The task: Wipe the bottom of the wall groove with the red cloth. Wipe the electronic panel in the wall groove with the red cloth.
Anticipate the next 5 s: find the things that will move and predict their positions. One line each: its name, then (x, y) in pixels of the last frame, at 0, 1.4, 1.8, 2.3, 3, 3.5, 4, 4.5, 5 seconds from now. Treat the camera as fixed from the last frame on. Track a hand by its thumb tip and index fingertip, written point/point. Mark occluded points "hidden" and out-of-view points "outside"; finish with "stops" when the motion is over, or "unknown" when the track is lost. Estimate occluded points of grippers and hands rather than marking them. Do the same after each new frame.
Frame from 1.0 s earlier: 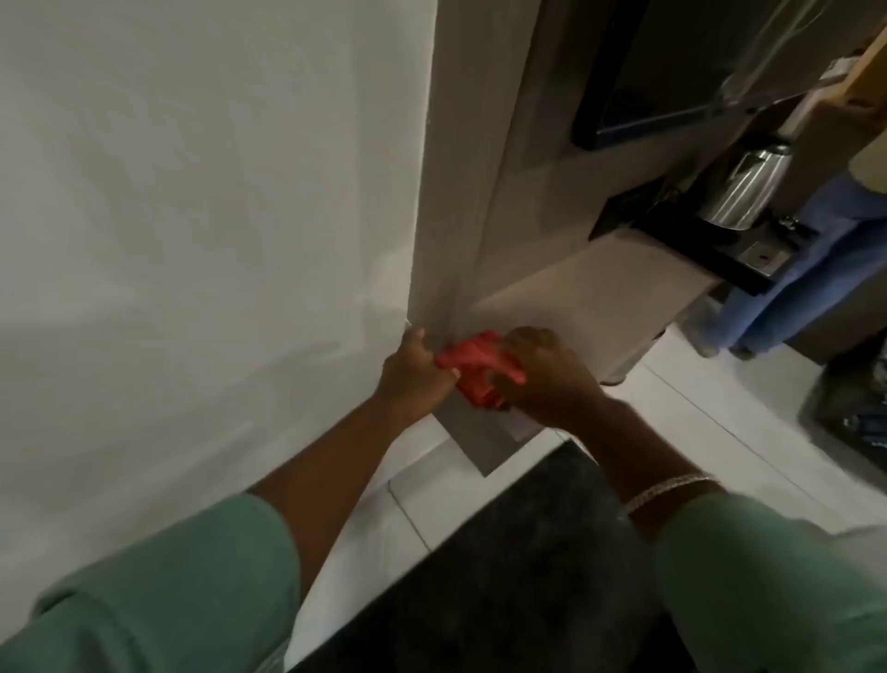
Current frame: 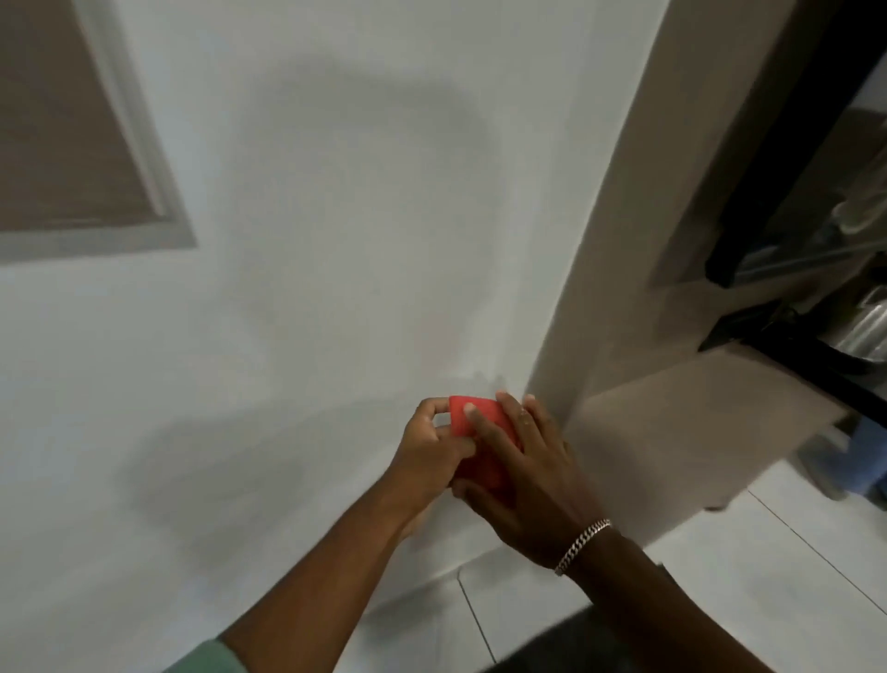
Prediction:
red cloth: (480, 437) hidden outside outside hidden outside outside outside outside

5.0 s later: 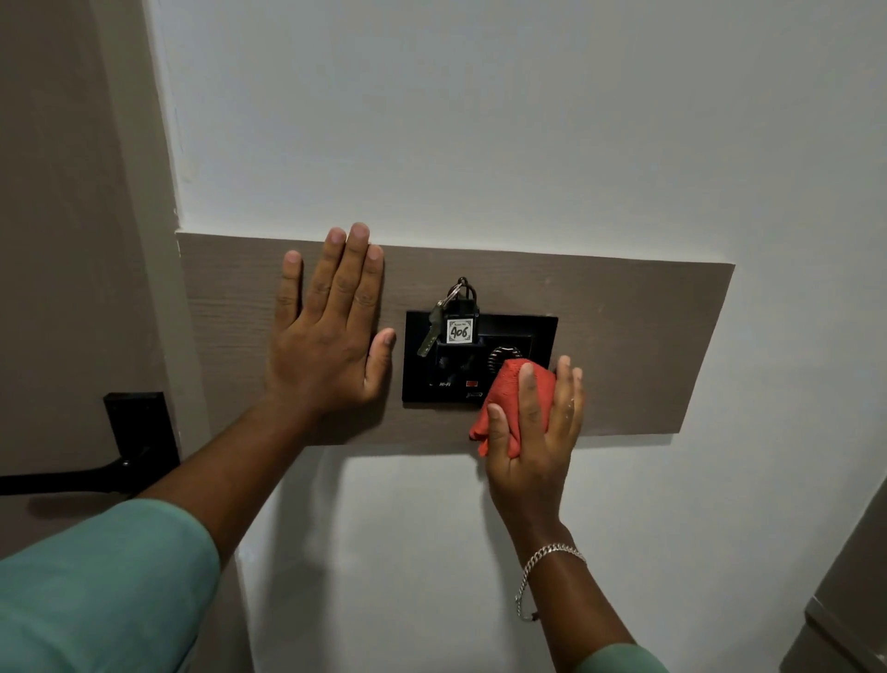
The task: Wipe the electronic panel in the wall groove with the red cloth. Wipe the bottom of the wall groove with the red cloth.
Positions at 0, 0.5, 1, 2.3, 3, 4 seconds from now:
red cloth: (517, 405) (543, 377) (464, 372) (529, 399) (734, 517) outside
left hand: (386, 322)/(366, 241) (387, 321)/(367, 239) (383, 324)/(365, 243) (381, 343)/(364, 257) (731, 500)/(718, 497) outside/(874, 653)
right hand: (495, 401)/(533, 357) (522, 369)/(561, 327) (430, 369)/(460, 319) (514, 419)/(524, 371) (715, 549)/(776, 452) outside

